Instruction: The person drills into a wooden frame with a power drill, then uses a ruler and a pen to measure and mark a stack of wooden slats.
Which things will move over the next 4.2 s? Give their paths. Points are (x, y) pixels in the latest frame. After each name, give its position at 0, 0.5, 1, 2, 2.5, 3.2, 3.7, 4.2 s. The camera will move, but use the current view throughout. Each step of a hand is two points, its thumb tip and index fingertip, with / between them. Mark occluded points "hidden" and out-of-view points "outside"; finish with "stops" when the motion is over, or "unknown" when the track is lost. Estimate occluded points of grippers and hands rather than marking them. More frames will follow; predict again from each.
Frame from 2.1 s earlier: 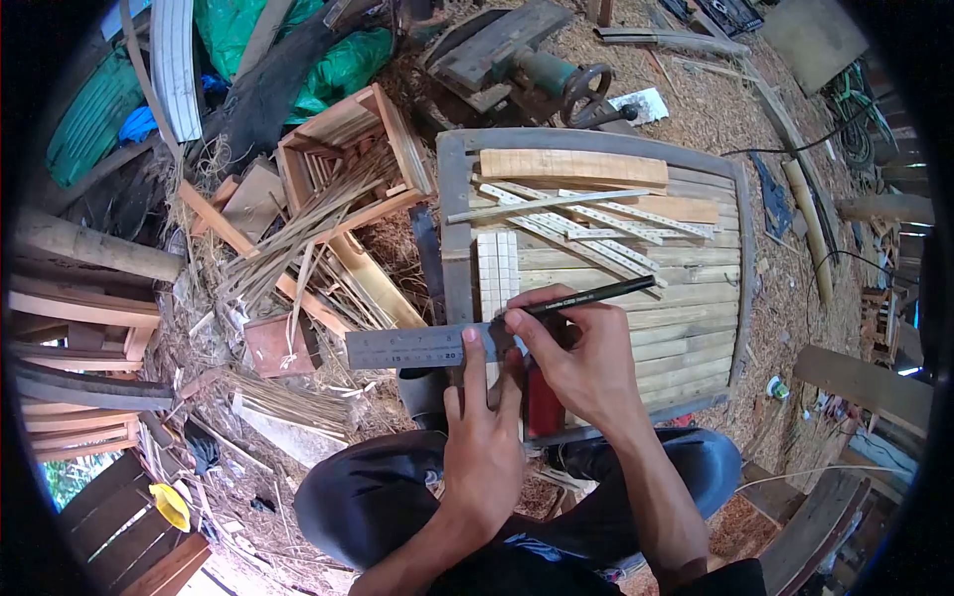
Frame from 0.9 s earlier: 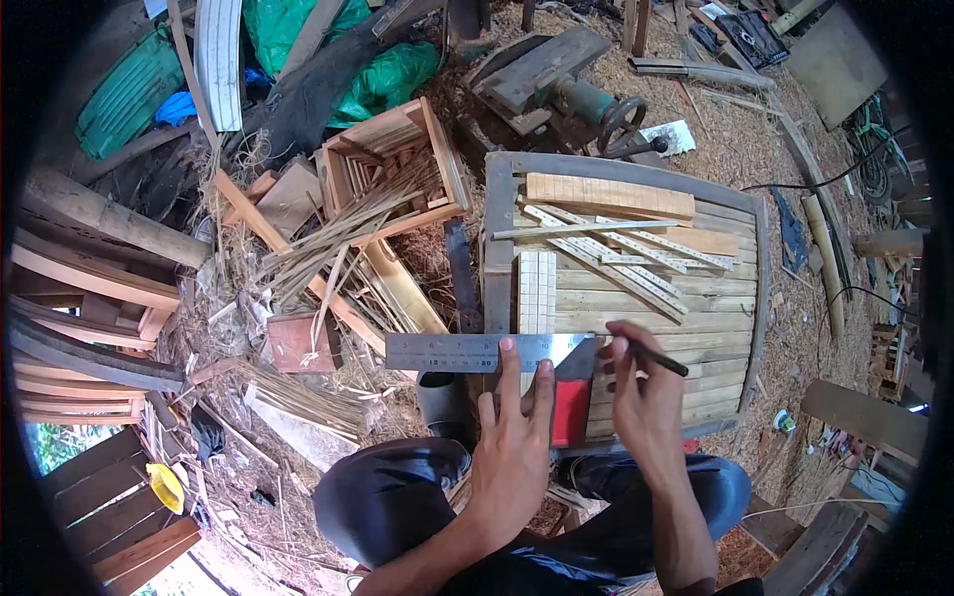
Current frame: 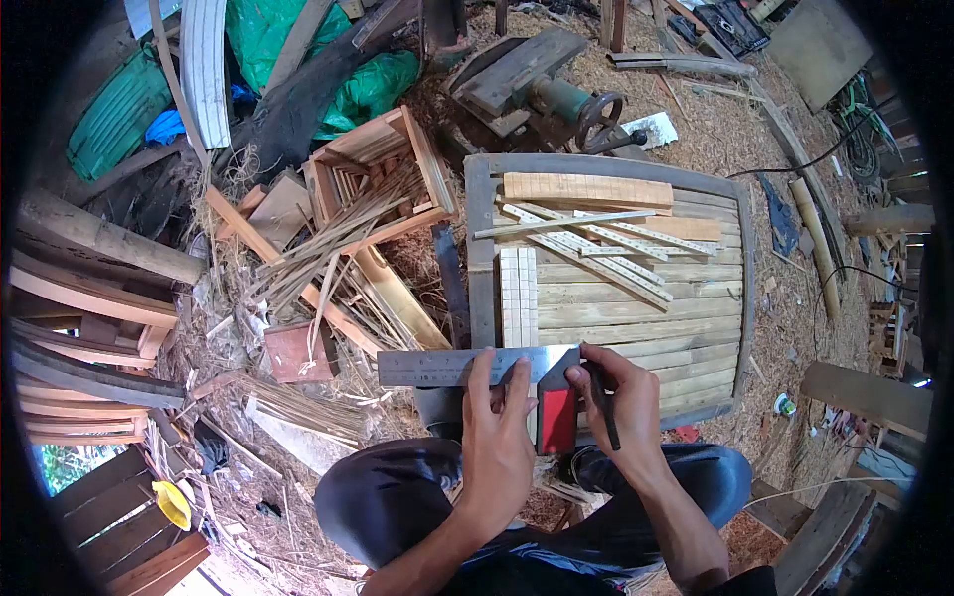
black pen: (602, 402) (611, 403) (616, 397) (651, 367) (593, 343) (600, 340) (586, 344) (610, 329)
right hand: (574, 366)/(582, 348) (574, 363)/(579, 349) (576, 358)/(582, 345) (609, 334)/(609, 317) (537, 341)/(533, 330) (547, 338)/(543, 332) (536, 339)/(534, 332) (557, 332)/(555, 327)

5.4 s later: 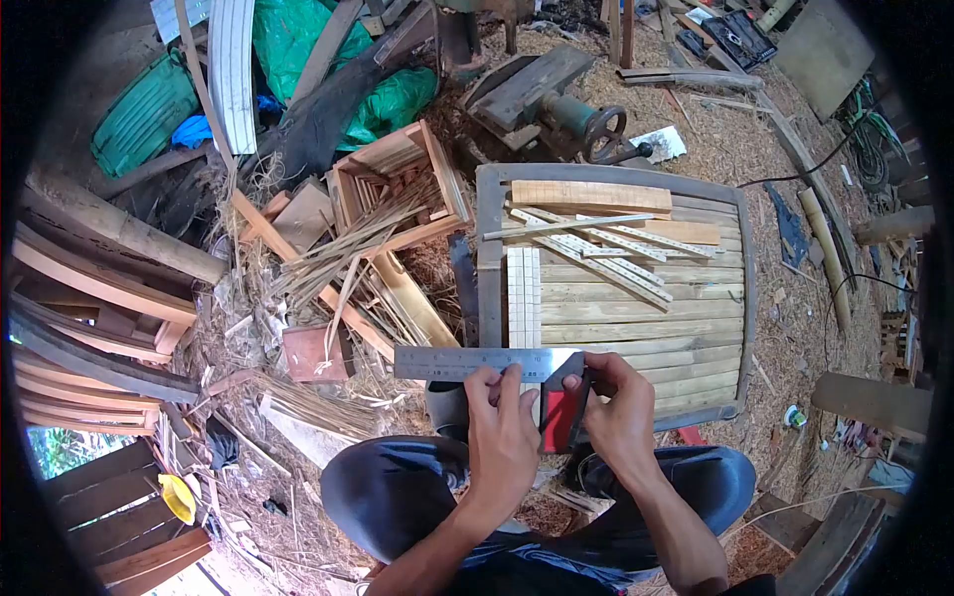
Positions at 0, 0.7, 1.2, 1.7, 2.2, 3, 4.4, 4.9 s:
black pen: (580, 405) (584, 408) (579, 404) (582, 403) (586, 404) (602, 336) (604, 331) (629, 329)
left hand: (526, 395)/(518, 362) (523, 391)/(520, 352) (527, 390)/(521, 360) (525, 397)/(525, 372) (522, 396)/(526, 361) (525, 416)/(525, 361) (525, 416)/(524, 359) (523, 404)/(526, 360)
right hand: (572, 376)/(582, 359) (572, 369)/(579, 352) (567, 367)/(576, 349) (567, 367)/(575, 353) (566, 368)/(574, 353) (545, 337)/(540, 330) (552, 334)/(549, 331) (574, 323)/(571, 321)

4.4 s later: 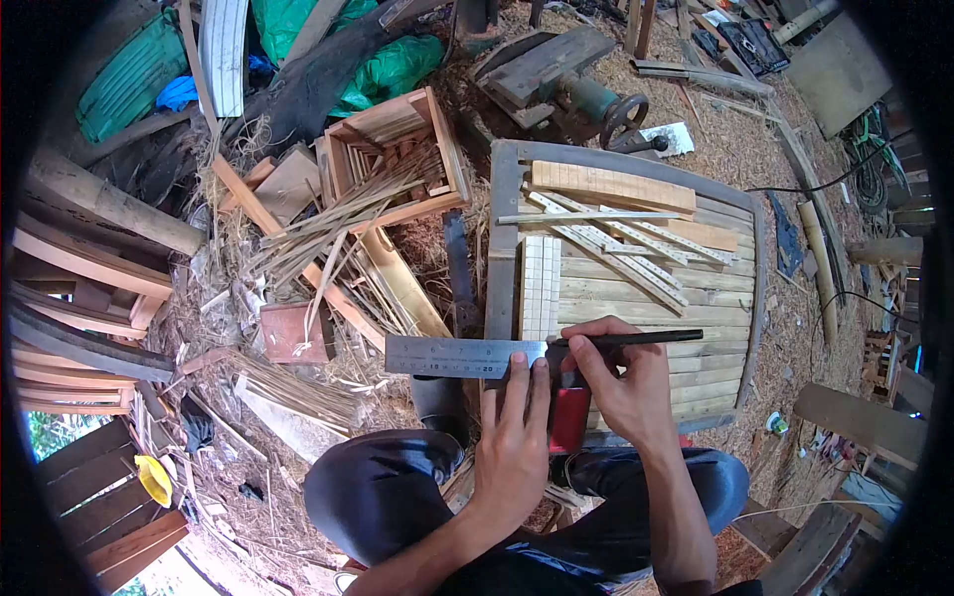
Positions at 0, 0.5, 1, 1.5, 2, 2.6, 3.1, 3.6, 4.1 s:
black pen: (629, 338) (655, 337) (623, 407) (616, 421) (617, 423) (620, 420) (621, 421) (643, 370) (627, 368)
left hand: (533, 423)/(537, 361) (532, 410)/(540, 363) (538, 403)/(541, 364) (543, 401)/(529, 379) (542, 402)/(531, 369) (546, 403)/(535, 371) (547, 405)/(535, 371) (532, 418)/(533, 367) (535, 414)/(534, 369)
right hand: (573, 337)/(568, 333) (597, 327)/(592, 323) (587, 378)/(599, 352) (585, 389)/(595, 365) (584, 389)/(595, 365) (585, 388)/(595, 366) (583, 388)/(593, 367) (589, 357)/(586, 348) (575, 357)/(574, 350)

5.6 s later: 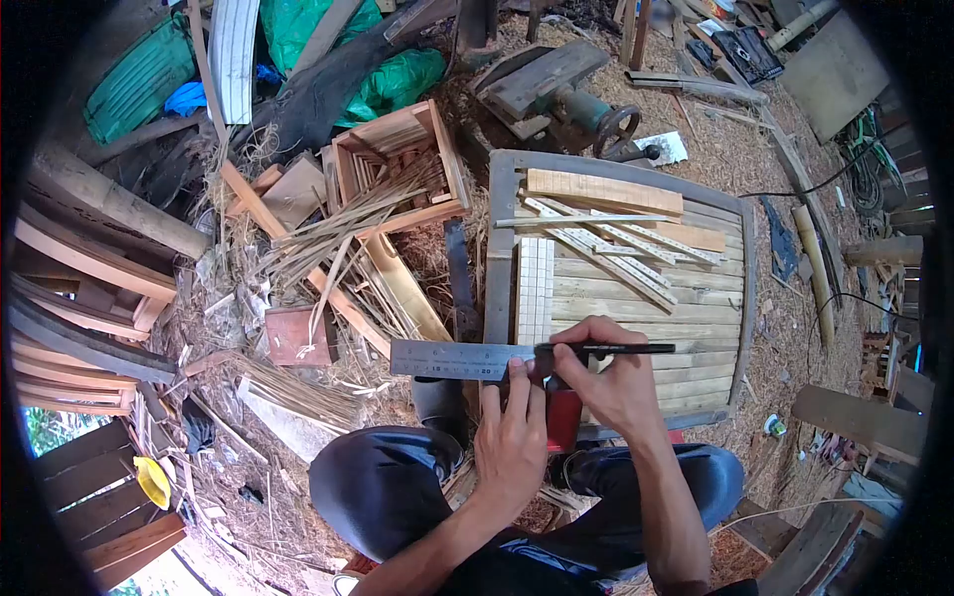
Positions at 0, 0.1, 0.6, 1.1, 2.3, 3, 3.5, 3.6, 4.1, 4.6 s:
black pen: (608, 349) (624, 345) (616, 346) (593, 353) (604, 410) stops
left hand: (529, 414)/(529, 373) (530, 411)/(528, 372) (529, 410)/(530, 374) (529, 412)/(530, 378) (542, 397)/(534, 382) (542, 412)/(531, 374) stops
right hand: (557, 349)/(560, 338) (574, 347)/(576, 337) (568, 346)/(569, 338) (545, 352)/(546, 338) (580, 387)/(592, 366) (582, 389)/(591, 369) (581, 387)/(591, 367) (581, 388)/(590, 367) (576, 388)/(589, 366) (571, 388)/(585, 367)

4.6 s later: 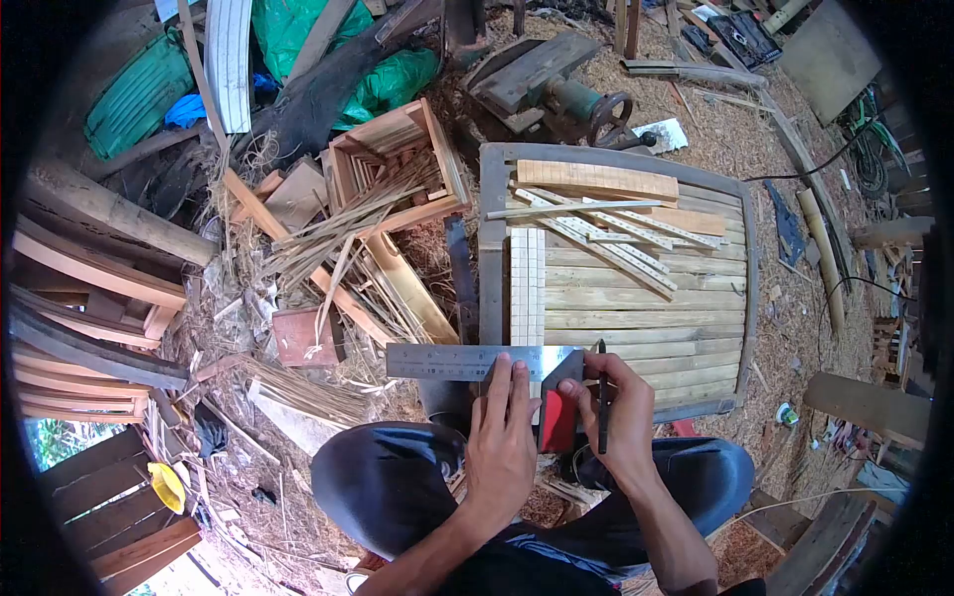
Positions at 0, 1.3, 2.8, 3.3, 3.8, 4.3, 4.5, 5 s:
black pen: (602, 399) (597, 341) (599, 405) (600, 406) (600, 405) (596, 406) stops
left hand: (533, 404)/(524, 365) (521, 420)/(515, 366) (526, 403)/(518, 373) (526, 405)/(520, 379) (527, 421)/(517, 378) (529, 409)/(513, 370) (532, 403)/(513, 369) unknown
right hand: (569, 378)/(583, 356) (546, 343)/(543, 334) (578, 382)/(590, 358) (579, 386)/(589, 362) (562, 391)/(587, 360) stops

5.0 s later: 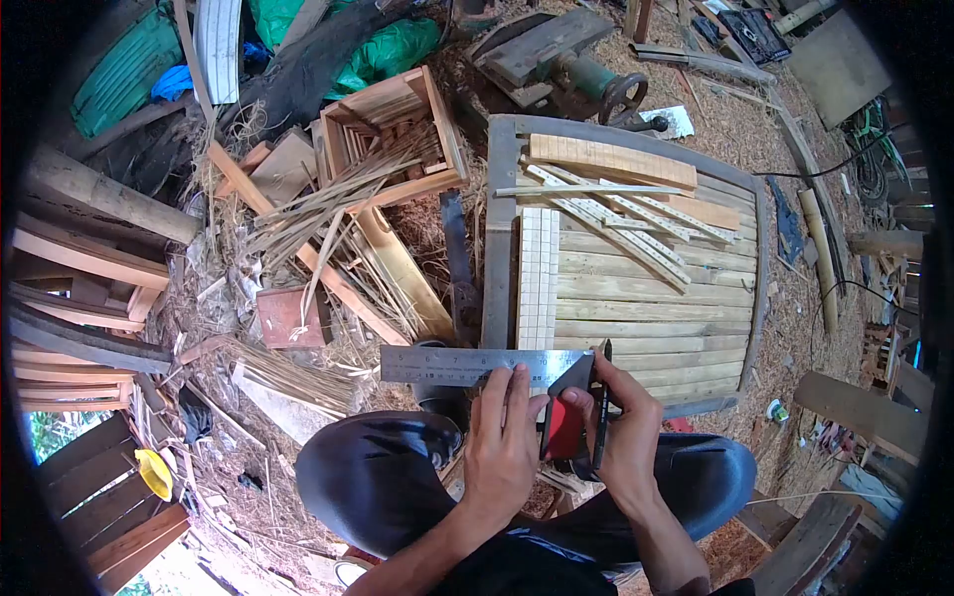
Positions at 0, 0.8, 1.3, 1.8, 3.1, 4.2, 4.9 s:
black pen: (602, 405) (639, 369) (619, 353) (608, 355) (613, 392) (608, 403) (608, 401)
right hand: (575, 390)/(596, 351) (610, 347)/(602, 329) (593, 339)/(579, 332) (564, 344)/(557, 345) (588, 378)/(596, 351) (585, 392)/(596, 366) (582, 388)/(595, 363)

